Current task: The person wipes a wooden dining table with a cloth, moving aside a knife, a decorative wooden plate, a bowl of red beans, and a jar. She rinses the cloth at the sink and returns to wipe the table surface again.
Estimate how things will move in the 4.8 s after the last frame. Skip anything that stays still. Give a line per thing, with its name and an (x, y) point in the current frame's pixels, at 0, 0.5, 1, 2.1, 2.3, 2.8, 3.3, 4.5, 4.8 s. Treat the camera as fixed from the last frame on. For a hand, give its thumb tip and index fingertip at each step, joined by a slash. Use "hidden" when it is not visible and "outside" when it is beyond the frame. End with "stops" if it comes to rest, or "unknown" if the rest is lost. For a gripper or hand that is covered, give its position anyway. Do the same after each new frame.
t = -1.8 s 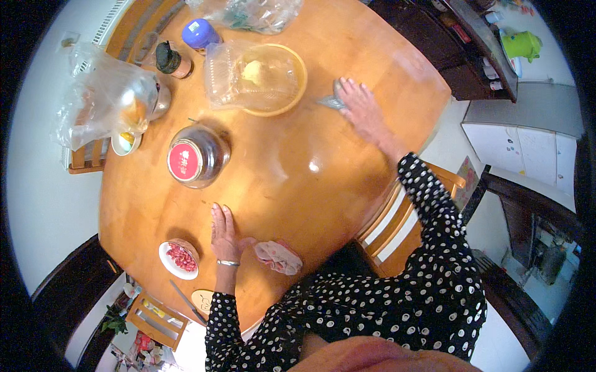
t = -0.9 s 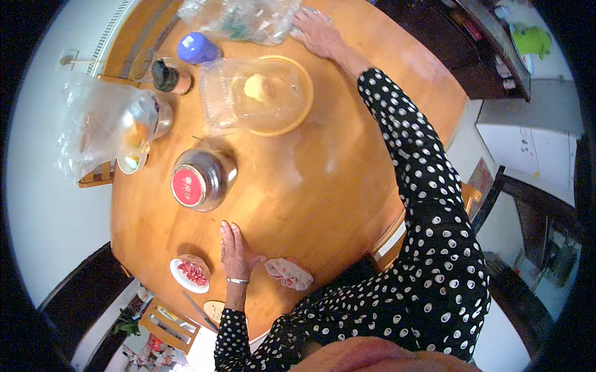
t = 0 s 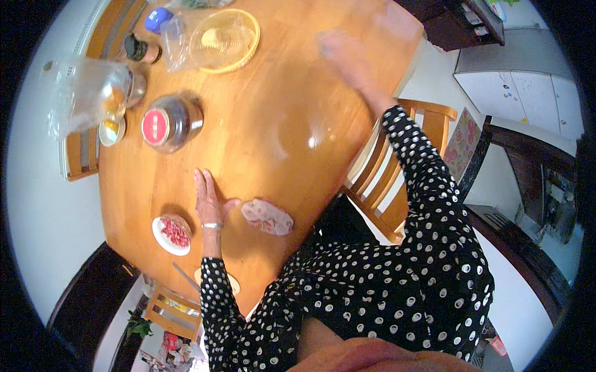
grey cleaning cloth: (328, 45) (321, 158) (391, 229) (478, 233) (484, 235) (524, 182) (527, 154) (529, 71) (522, 73)
left hand: (236, 203)/(204, 171) (225, 182)/(202, 160) (384, 244)/(389, 226) (441, 211)/(439, 203) (488, 184)/(487, 177) (476, 176)/(472, 170) (516, 124)/(515, 120) (529, 78)/(530, 73) (523, 76)/(525, 71)
right hand: (328, 50)/(327, 38) (326, 156)/(321, 143) (405, 219)/(392, 211) (483, 228)/(480, 224) (489, 227)/(486, 226) (525, 180)/(523, 179) (529, 149)/(527, 147) (529, 73)/(528, 70) (524, 73)/(522, 69)

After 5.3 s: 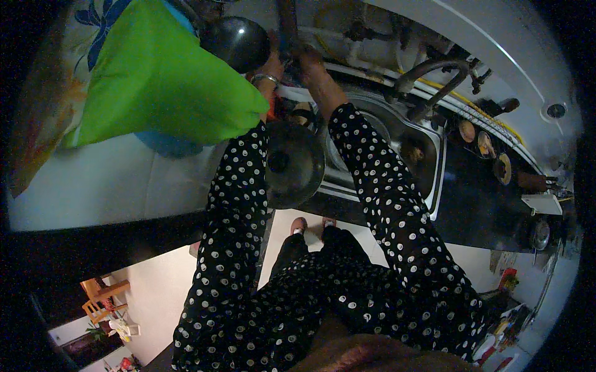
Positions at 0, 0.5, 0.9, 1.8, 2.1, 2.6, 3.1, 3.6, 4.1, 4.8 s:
grey cleaning cloth: (293, 65) (285, 66) (283, 66) (278, 65) (278, 65) (316, 88) (363, 128) (362, 134) (367, 139) (309, 157)
left hand: (275, 60)/(271, 41) (267, 70)/(264, 50) (264, 74)/(261, 54) (264, 64)/(262, 44) (262, 70)/(260, 51) (264, 67)/(264, 48) (260, 109)/(261, 90) (251, 167)/(253, 151) (280, 190)/(284, 174) (309, 171)/(299, 156)
right hand: (290, 48)/(287, 47) (284, 47)/(280, 45) (281, 48)/(278, 43) (275, 45)/(272, 44) (275, 47)/(272, 46) (322, 74)/(317, 72) (358, 109)/(358, 109) (366, 117)/(361, 115) (377, 129)/(372, 127) (324, 137)/(320, 137)

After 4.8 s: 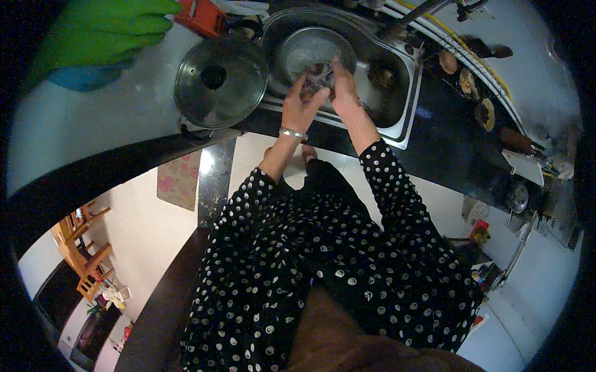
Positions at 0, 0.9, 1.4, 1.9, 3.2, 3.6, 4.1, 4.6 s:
grey cleaning cloth: (319, 79) (316, 84) (294, 90) (280, 109) (186, 174) (110, 198) (102, 201) (94, 204)
left hand: (323, 94)/(308, 77) (310, 96)/(304, 94) (293, 103)/(279, 90) (275, 98)/(282, 97) (172, 177)/(175, 160) (116, 203)/(111, 195) (102, 213)/(103, 204) (92, 208)/(93, 200)
right hand: (335, 59)/(326, 59) (319, 70)/(317, 67) (305, 68)/(301, 67) (277, 105)/(270, 90) (156, 165)/(155, 146) (106, 197)/(108, 191) (94, 198)/(99, 195) (89, 199)/(85, 203)

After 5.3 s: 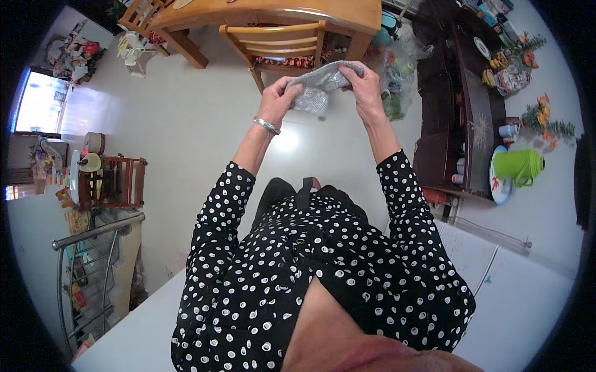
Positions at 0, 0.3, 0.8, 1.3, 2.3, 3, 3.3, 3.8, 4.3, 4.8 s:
grey cleaning cloth: (321, 86) (315, 41) (325, 9) (320, 12) (335, 14) (366, 1) (371, 0) outside outside outside
left hand: (302, 87)/(304, 84) (295, 38)/(297, 39) (308, 7)/(304, 4) (261, 17)/(253, 5) unknown
right hand: (342, 72)/(338, 71) (336, 20)/(333, 22) outside (308, 15)/(322, 6) (329, 16)/(336, 4) (361, 3)/outside (365, 3)/outside outside outside (301, 4)/outside

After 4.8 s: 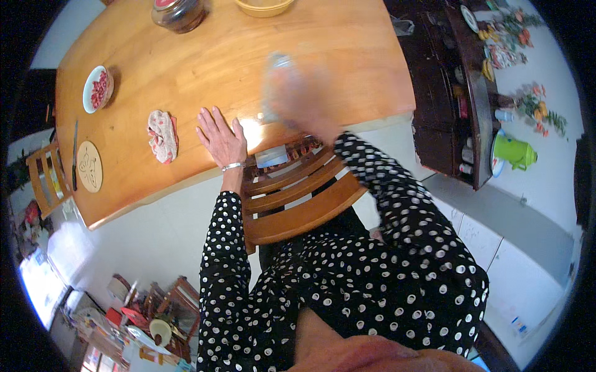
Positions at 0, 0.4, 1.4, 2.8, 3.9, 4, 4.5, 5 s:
grey cleaning cloth: (277, 86) (376, 75) (261, 105) (227, 72) (258, 100) (314, 80) (350, 74) (267, 26)
pink and white patterned rag: (162, 136) (162, 136) (168, 142) (136, 171) (139, 187) stops
yellow basket with clear plastic box: (264, 5) (264, 5) (264, 5) (264, 5) (289, 8) (287, 8) (283, 16) (203, 89)
left hand: (234, 120)/(212, 107) (234, 121)/(214, 109) (173, 149)/(161, 144) (144, 169)/(127, 152) (254, 26)/(250, 21) (257, 19)/(251, 15) (254, 24)/(251, 29) (177, 105)/(181, 112)
right hand: (295, 92)/(295, 73) (356, 76)/(372, 62) (261, 115)/(259, 89) (216, 90)/(223, 67) (249, 112)/(260, 86) (294, 87)/(316, 69) (333, 70)/(353, 61) (273, 30)/(283, 12)

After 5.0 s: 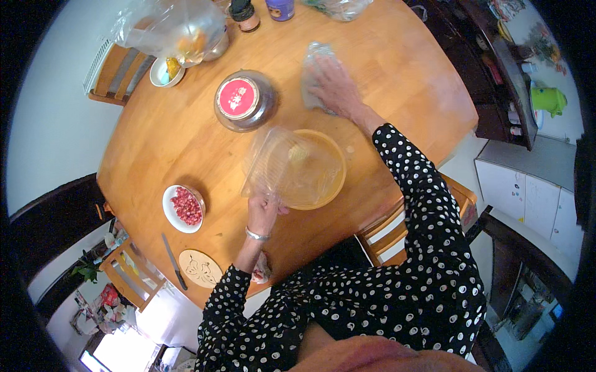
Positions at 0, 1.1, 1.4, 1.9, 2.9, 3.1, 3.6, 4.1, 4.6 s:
grey cleaning cloth: (319, 76) (307, 81) (324, 101) (358, 109) (366, 103) (359, 104) (338, 110) (338, 103) (330, 106)
yellow basket with clear plastic box: (300, 168) (235, 214) (156, 264) (140, 268) (162, 243) (157, 251) (157, 251) (157, 251) hidden
left hand: (275, 188)/(280, 192) (244, 221)/(249, 222) (183, 248)/(188, 244) (158, 264)/(160, 260) (181, 240)/(183, 240) (162, 249)/(166, 250) (226, 212)/(224, 204) (266, 121)/(237, 97) (289, 37)/(267, 11)
right hand: (327, 78)/(327, 56) (304, 87)/(300, 66) (316, 102)/(317, 81) (347, 112)/(352, 92) (363, 113)/(363, 92) (353, 110)/(357, 89) (328, 116)/(334, 93) (333, 113)/(334, 88) (325, 119)/(328, 93)

